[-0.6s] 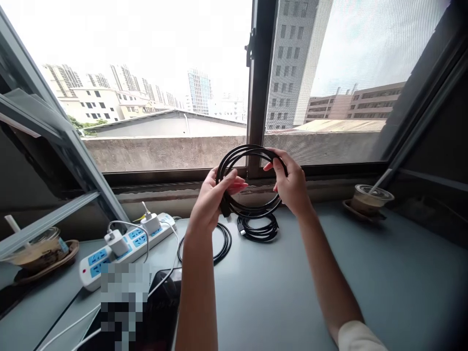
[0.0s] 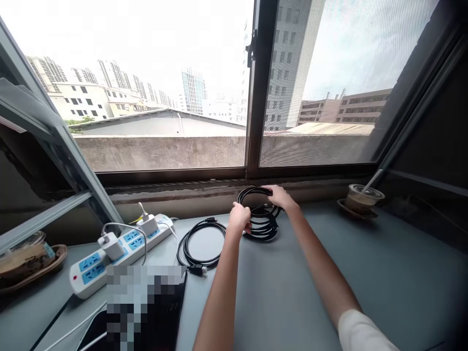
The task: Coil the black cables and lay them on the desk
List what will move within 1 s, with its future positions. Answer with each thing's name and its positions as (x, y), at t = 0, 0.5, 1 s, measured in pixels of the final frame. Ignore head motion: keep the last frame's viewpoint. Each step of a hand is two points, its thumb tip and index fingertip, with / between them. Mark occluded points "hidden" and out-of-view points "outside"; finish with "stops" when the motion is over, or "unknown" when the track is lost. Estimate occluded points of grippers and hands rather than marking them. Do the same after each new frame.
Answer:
coiled black cable: (257, 204) (260, 219) (261, 220)
left hand: (247, 210)/(240, 209) (252, 218)/(239, 211) (250, 228)/(237, 214)
right hand: (268, 197)/(261, 187) (263, 206)/(264, 204) (264, 200)/(263, 197)

